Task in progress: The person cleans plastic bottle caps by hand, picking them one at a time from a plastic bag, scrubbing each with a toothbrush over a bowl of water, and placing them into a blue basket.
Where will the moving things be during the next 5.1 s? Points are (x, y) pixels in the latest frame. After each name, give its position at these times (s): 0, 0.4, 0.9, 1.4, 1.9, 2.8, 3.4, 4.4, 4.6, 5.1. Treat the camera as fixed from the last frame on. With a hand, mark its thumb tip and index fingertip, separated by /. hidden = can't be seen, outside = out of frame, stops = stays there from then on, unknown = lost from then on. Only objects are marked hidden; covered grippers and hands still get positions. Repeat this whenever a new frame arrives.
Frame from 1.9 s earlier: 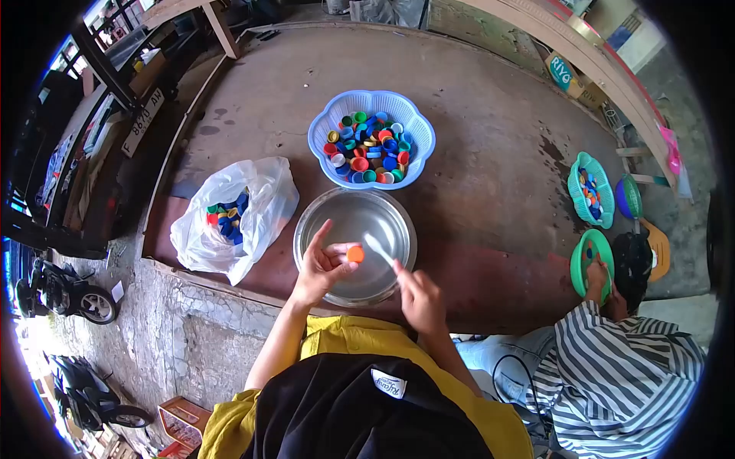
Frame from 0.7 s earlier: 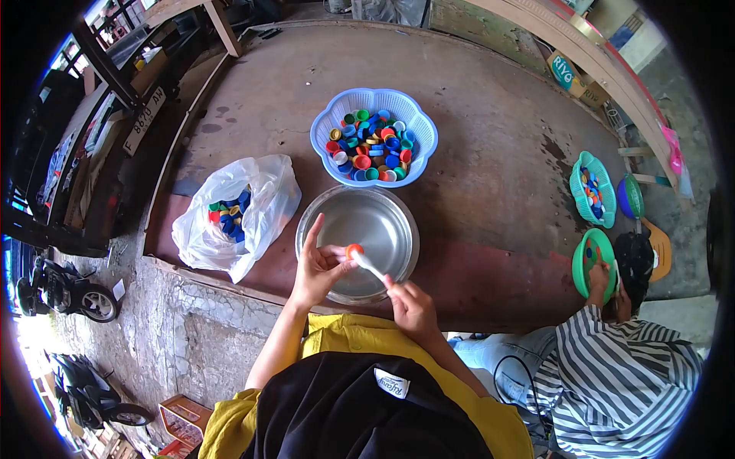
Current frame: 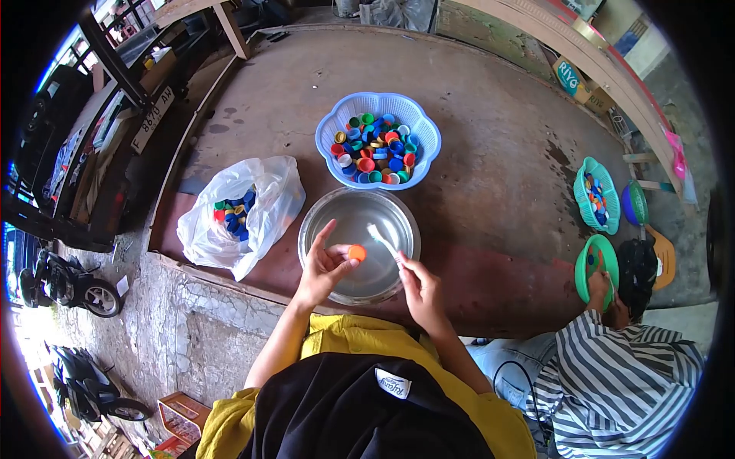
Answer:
white and pink toothbrush: (387, 244) (373, 256) (375, 257) (385, 248) (372, 265) (393, 239) (396, 253) (402, 241) (397, 233) (399, 247)
left hand: (354, 263)/(332, 221) (355, 254)/(348, 240) (350, 254)/(352, 240) (354, 258)/(355, 245) (352, 265)/(355, 254) (352, 254)/(355, 238) (355, 254)/(360, 238) (358, 247)/(368, 236) (354, 248)/(368, 243) (364, 260)/(372, 265)
right hand: (401, 269)/(397, 251) (387, 283)/(382, 264) (389, 285)/(386, 266) (397, 274)/(395, 255) (386, 284)/(384, 273) (401, 264)/(399, 247) (399, 269)/(398, 254) (403, 258)/(399, 240) (402, 256)/(400, 240) (410, 268)/(407, 253)

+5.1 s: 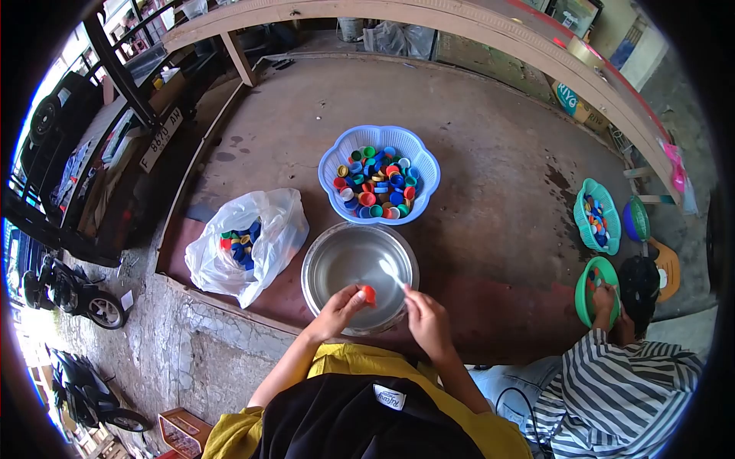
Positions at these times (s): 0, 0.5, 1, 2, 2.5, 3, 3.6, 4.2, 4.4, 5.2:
white and pink toothbrush: (397, 281) (400, 293) (392, 295) (380, 292) (400, 290) (411, 296) (407, 297) (409, 294) (412, 296) (390, 287)
orange bottle cap: (367, 294) (390, 159) hidden hidden hidden hidden hidden hidden hidden hidden
dark blue bottle cap: hidden hidden hidden (228, 266) (348, 284) (363, 283) (363, 273) (364, 276) (360, 267) (362, 285)
left hand: (363, 293)/(372, 297) (392, 180)/(385, 164) (284, 285)/(283, 278) (235, 272)/(232, 270) (349, 296)/(339, 249) (364, 292)/(365, 247) (363, 286)/(369, 263) (361, 286)/(364, 265) (360, 279)/(363, 246) (360, 297)/(336, 237)
right hand: (408, 301)/(404, 287) (409, 316)/(408, 302) (404, 317)/(401, 303) (393, 314)/(390, 300) (410, 313)/(409, 297) (419, 321)/(420, 305) (414, 319)/(415, 302) (416, 317)/(417, 302) (419, 318)/(420, 303) (398, 306)/(394, 290)

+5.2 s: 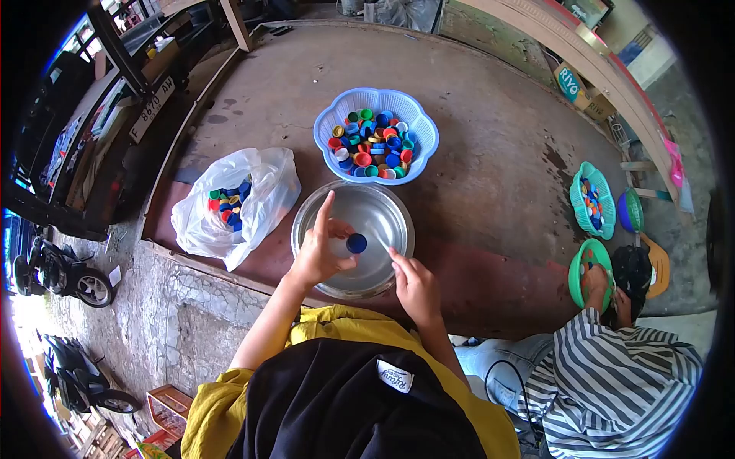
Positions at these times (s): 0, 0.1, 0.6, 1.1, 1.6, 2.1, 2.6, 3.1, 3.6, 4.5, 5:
left hand: (354, 257)/(330, 191) (351, 257)/(327, 192) (351, 261)/(317, 198) (354, 260)/(314, 203) (345, 255)/(326, 212) (352, 253)/(335, 209) (350, 247)/(336, 214) (351, 248)/(336, 213) (353, 246)/(343, 213) (356, 251)/(320, 204) (354, 254)/(317, 203)

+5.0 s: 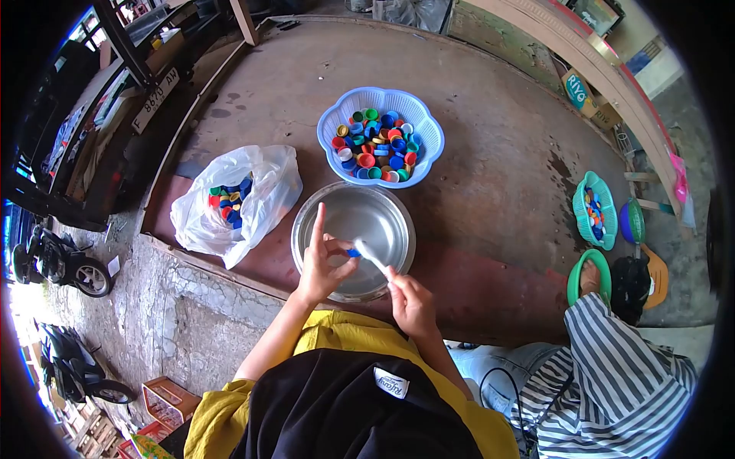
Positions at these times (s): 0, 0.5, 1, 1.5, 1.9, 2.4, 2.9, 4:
white and pink toothbrush: (376, 262) (373, 265) (368, 266) (371, 264) (389, 249) (389, 249) (385, 253) (376, 255)
right hand: (389, 284)/(385, 267) (392, 287)/(388, 275) (389, 289)/(381, 274) (390, 284)/(386, 271) (400, 272)/(399, 256) (401, 271)/(398, 253) (396, 275)/(391, 258) (392, 276)/(386, 259)

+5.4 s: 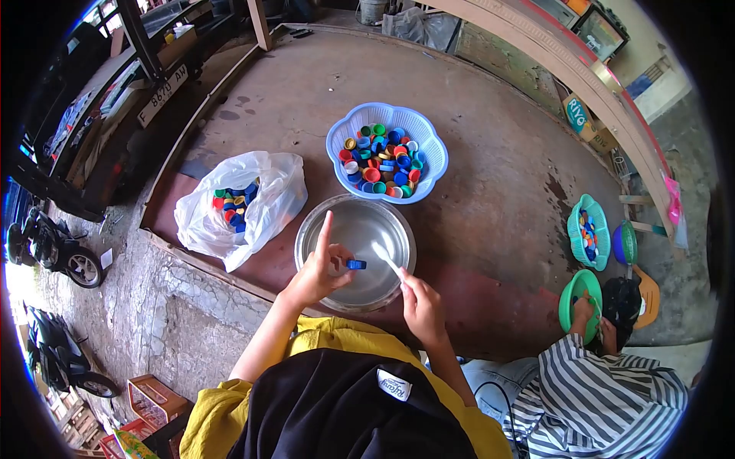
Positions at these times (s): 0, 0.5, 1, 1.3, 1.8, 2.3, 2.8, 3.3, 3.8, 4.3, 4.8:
white and pink toothbrush: (390, 263) (377, 261) (366, 269) (369, 269) (375, 276) (395, 267) (395, 254) (387, 251) (364, 256) (383, 256) (391, 256)
dark blue bottle cap: (356, 265) (361, 254) (349, 255) (351, 259) (357, 260) (348, 259) (350, 255) (340, 249) (335, 244) (345, 239) (351, 254)
left hand: (350, 274)/(327, 211) (357, 264)/(326, 210) (355, 267)/(351, 245) (354, 272)/(343, 250) (364, 277)/(353, 256) (337, 251)/(348, 255) (333, 239)/(356, 251) (326, 235)/(347, 245) (323, 239)/(339, 237) (336, 240)/(346, 228) (334, 238)/(356, 247)
right hand: (401, 286)/(400, 268) (386, 286)/(383, 270) (379, 288)/(377, 274) (381, 290)/(379, 277) (387, 296)/(384, 284) (398, 284)/(398, 268) (394, 277)/(397, 263) (382, 271)/(387, 258) (363, 279)/(368, 266) (381, 279)/(385, 265) (394, 282)/(396, 262)

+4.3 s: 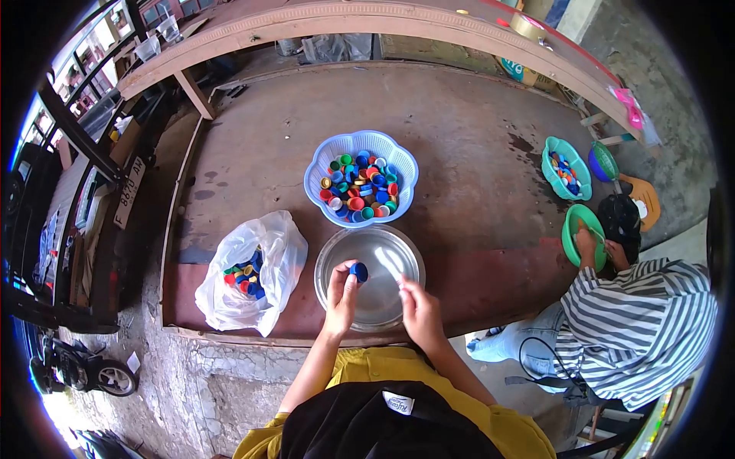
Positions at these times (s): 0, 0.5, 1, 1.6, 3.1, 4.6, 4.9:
white and pink toothbrush: (395, 273) (403, 271) (396, 276) (413, 280) (379, 290) (402, 283) (406, 281)
dark blue bottle cap: (358, 272) (368, 281) (380, 281) (377, 228) hidden hidden hidden
blue bottle cap: hidden hidden hidden hidden (253, 284) (366, 270) (369, 258)
left hand: (352, 275)/(355, 262) (349, 275)/(370, 274) (360, 270)/(384, 277) (367, 225)/(373, 220) (260, 288)/(253, 283) (368, 281)/(368, 241) (369, 272)/(366, 229)
right hand: (402, 292)/(400, 280) (413, 291)/(408, 275) (423, 292)/(413, 279) (429, 296)/(424, 282) (392, 311)/(389, 296) (411, 304)/(411, 290) (413, 302)/(413, 287)

